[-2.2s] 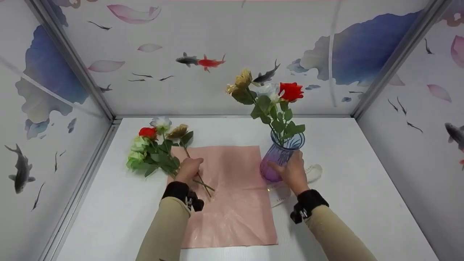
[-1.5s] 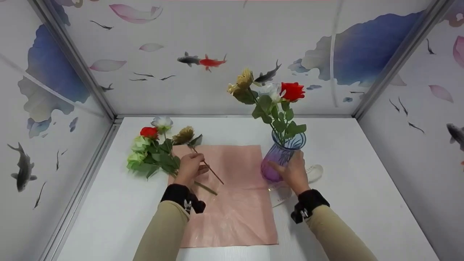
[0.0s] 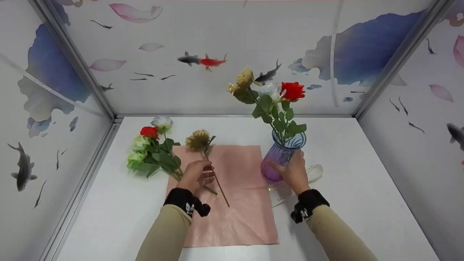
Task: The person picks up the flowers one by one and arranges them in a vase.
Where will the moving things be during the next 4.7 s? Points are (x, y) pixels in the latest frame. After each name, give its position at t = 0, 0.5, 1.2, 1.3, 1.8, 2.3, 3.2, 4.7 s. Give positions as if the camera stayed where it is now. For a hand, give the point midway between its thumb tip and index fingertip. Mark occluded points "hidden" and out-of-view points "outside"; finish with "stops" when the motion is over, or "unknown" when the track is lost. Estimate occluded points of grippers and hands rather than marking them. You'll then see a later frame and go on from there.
yellow sunflower: (205, 155) (208, 141) (212, 120) (211, 116) (205, 108) (202, 105) (227, 102) (256, 103)
left hand: (215, 162) (222, 154) (234, 134) (235, 130) (231, 120) (229, 115) (246, 113) (268, 113)

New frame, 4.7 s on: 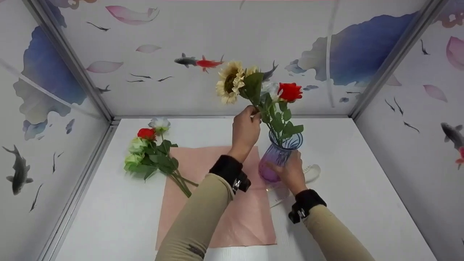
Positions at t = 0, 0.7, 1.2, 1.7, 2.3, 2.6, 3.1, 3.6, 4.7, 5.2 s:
yellow sunflower: (252, 104) (260, 106) (265, 109) (265, 111) (263, 117) (263, 117) (264, 116) (268, 112) (272, 110) (272, 111)
left hand: (264, 114) (271, 120) (276, 125) (277, 131) (257, 148) (233, 154) (204, 166) (192, 165) (171, 161) (173, 161)

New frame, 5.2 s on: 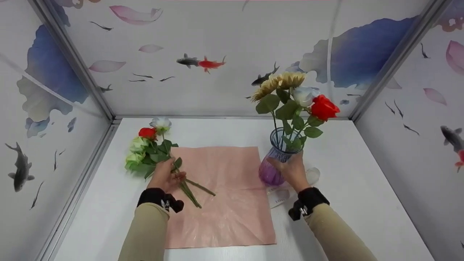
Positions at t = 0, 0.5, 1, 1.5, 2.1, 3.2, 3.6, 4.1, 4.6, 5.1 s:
pale blue-white rose: (165, 142) (169, 146) (169, 147) (169, 139) (175, 136) (181, 125) (183, 120) (192, 112) (194, 106) (215, 107)
left hand: (174, 160) (181, 159) (185, 157) (187, 150) (190, 144) (202, 131) (204, 125) (213, 117) (215, 112) (234, 114)

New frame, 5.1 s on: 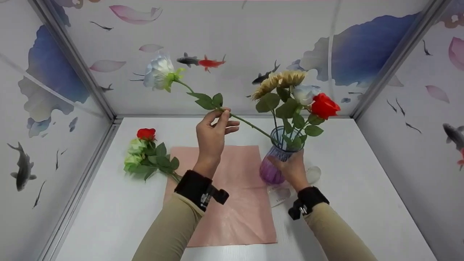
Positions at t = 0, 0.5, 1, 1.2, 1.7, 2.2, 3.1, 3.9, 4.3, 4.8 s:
pale blue-white rose: (214, 106) (232, 109) (246, 112) (250, 114) (259, 115) (263, 111) (269, 114) stops
left hand: (234, 113) (250, 117) (261, 122) (264, 123) (271, 127) (275, 127) (278, 134) (274, 133) (260, 134) (238, 140)

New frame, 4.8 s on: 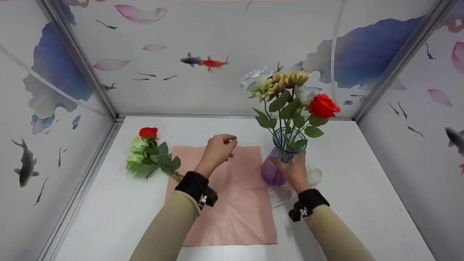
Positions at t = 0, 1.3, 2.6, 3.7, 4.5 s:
light green rose: (155, 158) (155, 158) (155, 159) (156, 164) (167, 147)
left hand: (240, 140) (187, 154) (178, 173) (175, 173) (172, 157)

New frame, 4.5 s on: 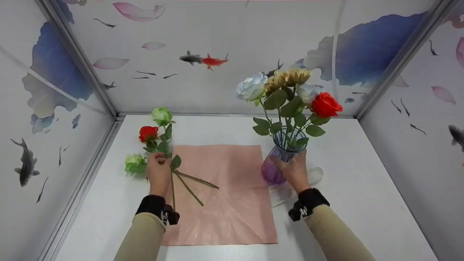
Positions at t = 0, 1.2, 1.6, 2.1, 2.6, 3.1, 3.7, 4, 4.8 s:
light green rose: (167, 146) (180, 131) (193, 125) (206, 116) (210, 112) (219, 108) (235, 108) (242, 110) (249, 109)
left hand: (172, 156) (196, 143) (211, 138) (229, 129) (234, 123) (243, 119) (255, 121) (259, 123) (266, 123)

